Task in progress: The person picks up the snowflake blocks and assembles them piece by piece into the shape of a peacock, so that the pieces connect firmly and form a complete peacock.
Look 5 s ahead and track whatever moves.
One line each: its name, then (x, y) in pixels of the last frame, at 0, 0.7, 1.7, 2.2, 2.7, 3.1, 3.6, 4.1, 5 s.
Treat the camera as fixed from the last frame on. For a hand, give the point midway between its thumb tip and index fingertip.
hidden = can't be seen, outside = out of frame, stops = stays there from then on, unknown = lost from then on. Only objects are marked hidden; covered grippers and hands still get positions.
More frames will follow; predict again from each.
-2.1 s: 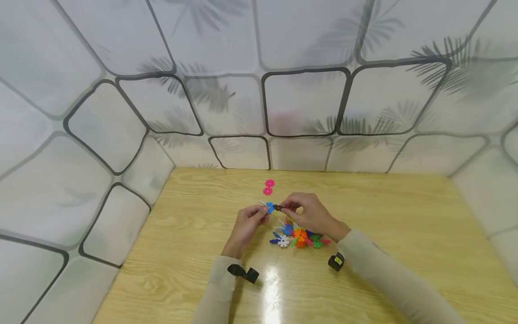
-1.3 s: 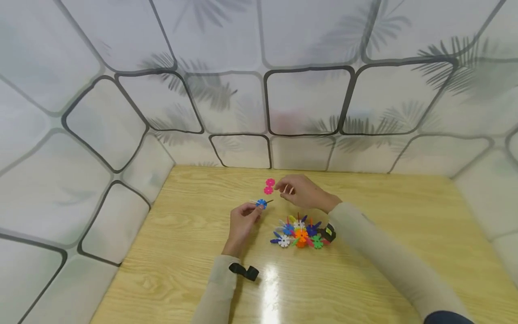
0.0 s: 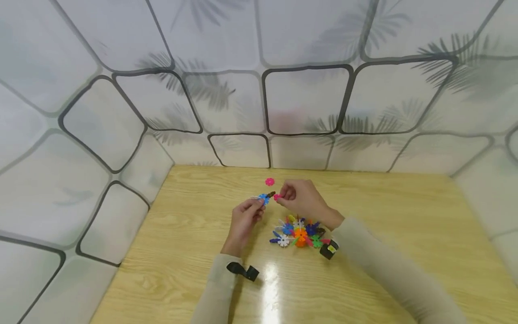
blue and white snowflake block piece: (264, 199) (270, 201) (269, 209) (273, 212) stops
brown snowflake block: (271, 194) (278, 196) (276, 211) (279, 216) (277, 216) stops
pink snowflake block: (277, 197) (275, 207) hidden hidden hidden hidden hidden (267, 213) hidden
pink snowflake block: (270, 182) (270, 182) (270, 182) (277, 191) (274, 200) (272, 203) (271, 207) (276, 204) (278, 206)
left hand: (264, 202) (270, 206) (265, 211) (270, 212) (269, 210) (269, 211) (269, 215) (266, 209) (270, 211)
right hand: (280, 200) (277, 213) (268, 182) (277, 190) (274, 196) (273, 199) (271, 203) (275, 199) (292, 214)

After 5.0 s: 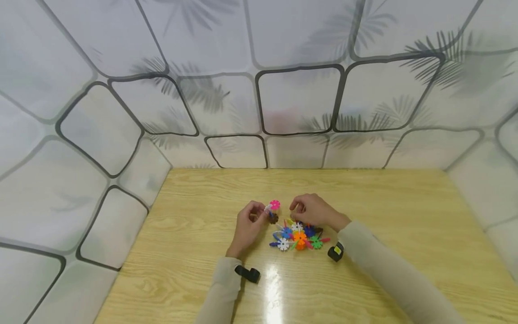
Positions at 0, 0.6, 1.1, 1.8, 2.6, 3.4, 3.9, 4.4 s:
blue and white snowflake block piece: (270, 212) (279, 210) (283, 213) (284, 214) (286, 218) (290, 223) (293, 224) (296, 226)
brown snowflake block: (274, 219) (280, 220) hidden hidden (287, 229) (292, 233) (296, 233) (297, 236)
pink snowflake block: (275, 205) (287, 208) (291, 212) (291, 212) (294, 217) (298, 221) (301, 222) (304, 223)
multicolored snowflake block fan: (299, 237) (298, 238) (300, 234) (297, 233) (304, 227) (310, 225) (312, 225) (315, 224)
left hand: (267, 210) (279, 209) (282, 214) (284, 215) (285, 216) (290, 221) stops
right hand: (290, 213) (292, 212) (300, 215) (302, 233) (309, 223) (315, 218) (316, 218) (323, 216)

